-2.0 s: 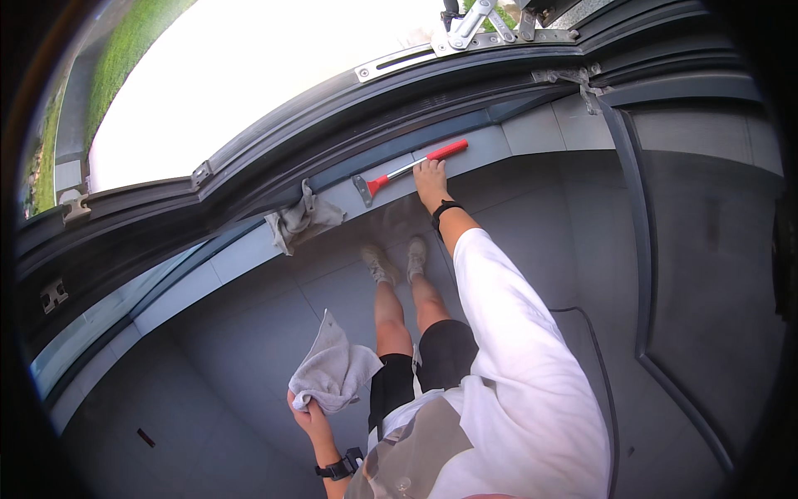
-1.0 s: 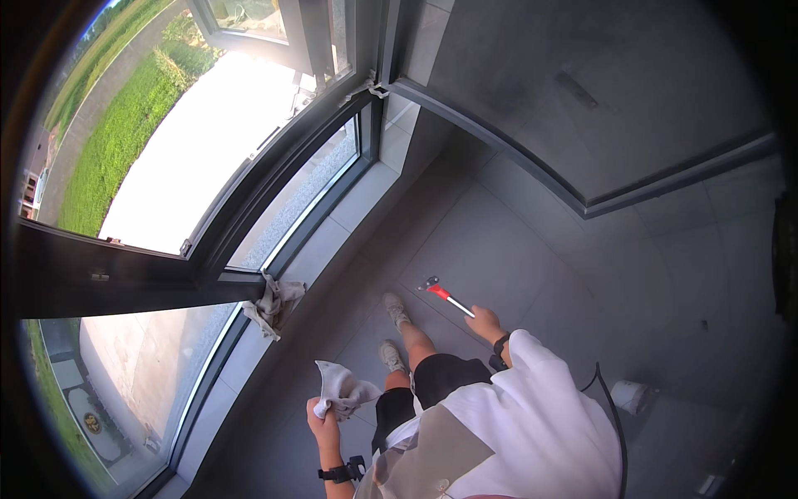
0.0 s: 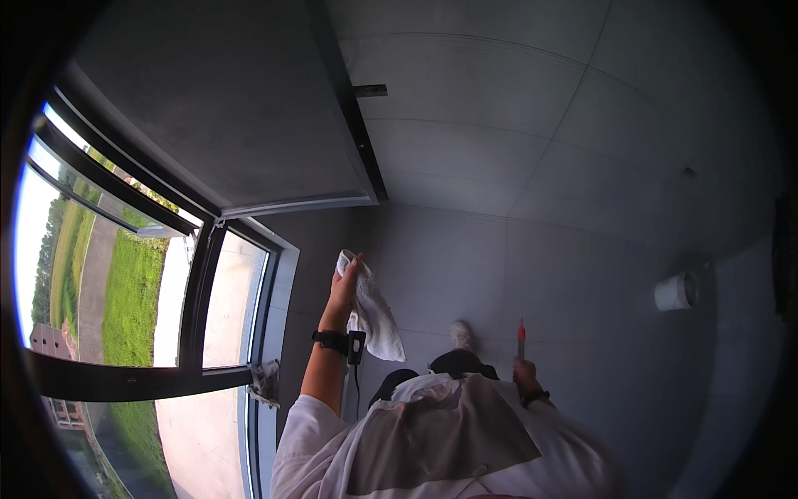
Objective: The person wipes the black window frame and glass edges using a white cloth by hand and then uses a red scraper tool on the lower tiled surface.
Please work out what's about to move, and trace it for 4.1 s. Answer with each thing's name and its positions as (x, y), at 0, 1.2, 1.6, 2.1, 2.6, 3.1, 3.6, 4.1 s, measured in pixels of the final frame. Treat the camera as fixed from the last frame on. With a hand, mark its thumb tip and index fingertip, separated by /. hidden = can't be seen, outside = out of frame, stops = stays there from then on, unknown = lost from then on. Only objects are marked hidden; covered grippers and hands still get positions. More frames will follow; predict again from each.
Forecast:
red-handled metal scraper: (521, 349) (516, 282) (480, 299) (500, 336) (487, 311) (476, 302) hidden hidden
white cleaning cloth: (373, 312) (315, 380) (253, 383) (220, 365) (222, 367) (118, 359) (135, 387) (133, 397)
dark-framed mesh window screen: (231, 106) (139, 310) (130, 316) (118, 278) (107, 267) (78, 294) stops
left hand: (354, 267)/(357, 257) (289, 403)/(279, 382) (235, 400)/(228, 387) (194, 374)/(193, 362) (201, 365)/(204, 360) (85, 327)/(67, 330) (94, 360)/(95, 366) (99, 374)/(98, 374)
right hand: (516, 357)/(515, 366) (520, 297)/(522, 297) (484, 318)/(493, 318) (492, 348)/(495, 356) (487, 339)/(490, 345) (462, 320)/(466, 327) (439, 307)/(444, 315) (426, 298)/(433, 307)

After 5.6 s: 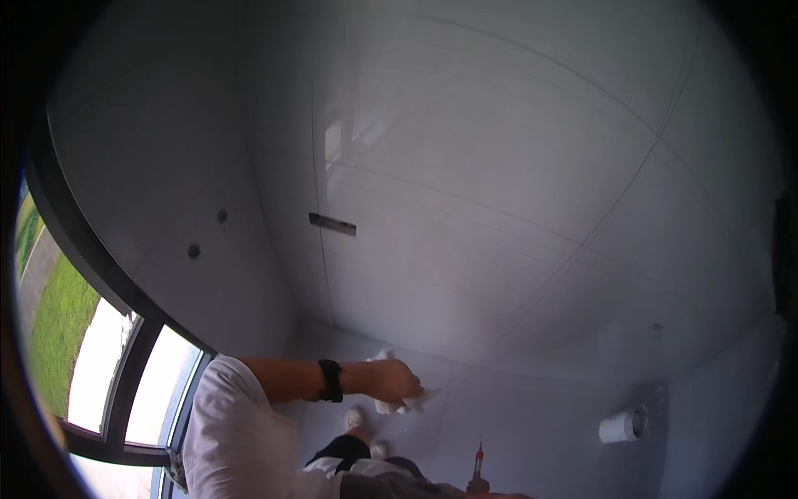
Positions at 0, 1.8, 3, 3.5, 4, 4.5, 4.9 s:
red-handled metal scraper: (478, 469) (395, 369) (383, 372) (391, 365) stops
white cleaning cloth: (397, 394) (342, 397) (381, 394) (383, 388) stops
left hand: (403, 405)/(409, 398) (370, 392)/(373, 388) (379, 367)/(381, 367) (385, 358)/(387, 359) stops
right hand: (480, 469)/(472, 481) (398, 375)/(401, 372) (388, 380)/(388, 371) (400, 379)/(401, 371) stops

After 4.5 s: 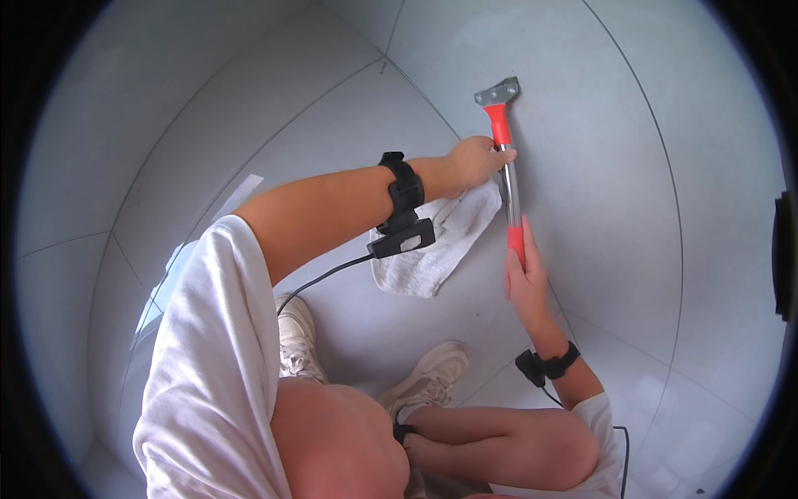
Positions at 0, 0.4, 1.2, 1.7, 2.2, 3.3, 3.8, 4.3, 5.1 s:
red-handled metal scraper: (510, 185) (511, 183) (496, 265) (486, 249) (495, 261) (518, 253) (516, 251) (525, 253) (534, 253)
white cleaning cloth: (440, 243) (442, 242) (403, 229) stops
left hand: (511, 153)/(500, 160) (514, 150)/(500, 159) (421, 275)/(402, 274) (400, 286)/(393, 276) (511, 275)/(494, 265) (539, 249)/(524, 249) (539, 248)/(525, 249) (546, 249)/(533, 249) (554, 251)/(542, 252)
right hand: (510, 251)/(525, 219) (509, 253)/(523, 221) (500, 314)/(512, 300) (497, 298)/(509, 287) (502, 307)/(516, 292) (494, 280)/(489, 288) (486, 278)/(486, 287) (494, 279)/(495, 284) (502, 282)/(504, 286)

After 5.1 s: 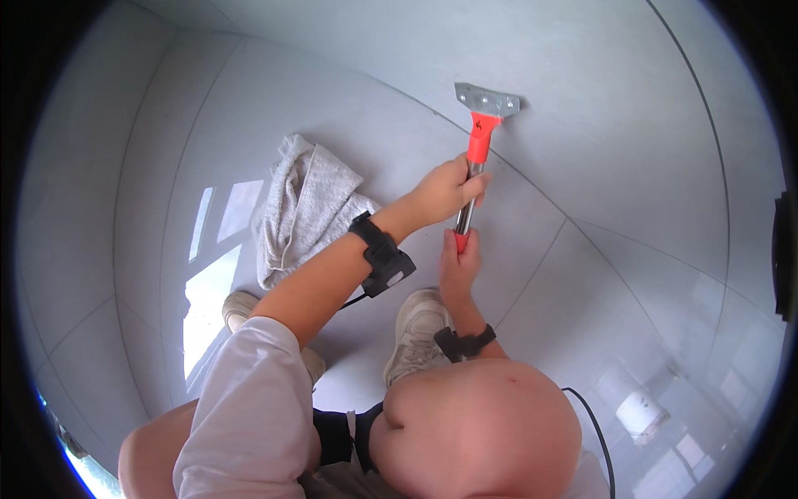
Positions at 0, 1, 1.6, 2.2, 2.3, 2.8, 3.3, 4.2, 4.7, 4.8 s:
red-handled metal scraper: (471, 187) (463, 174) (475, 145) (482, 157) (485, 141) (443, 167) (430, 167) (413, 149) (418, 144) (429, 152)
left hand: (488, 177)/(477, 182) (480, 166)/(470, 172) (499, 138)/(481, 141) (503, 148)/(479, 148) (512, 136)/(486, 137) (460, 147)/(453, 156) (446, 130)/(444, 147) (426, 102)/(424, 133) (430, 98)/(428, 126) (443, 109)/(438, 136)
right hand: (446, 232)/(453, 237) (440, 227)/(447, 229) (438, 204)/(444, 211) (441, 205)/(443, 211) (443, 197)/(446, 204) (421, 225)/(430, 216) (421, 243)/(403, 232) (416, 226)/(407, 229) (417, 222)/(411, 226) (424, 230)/(420, 234)

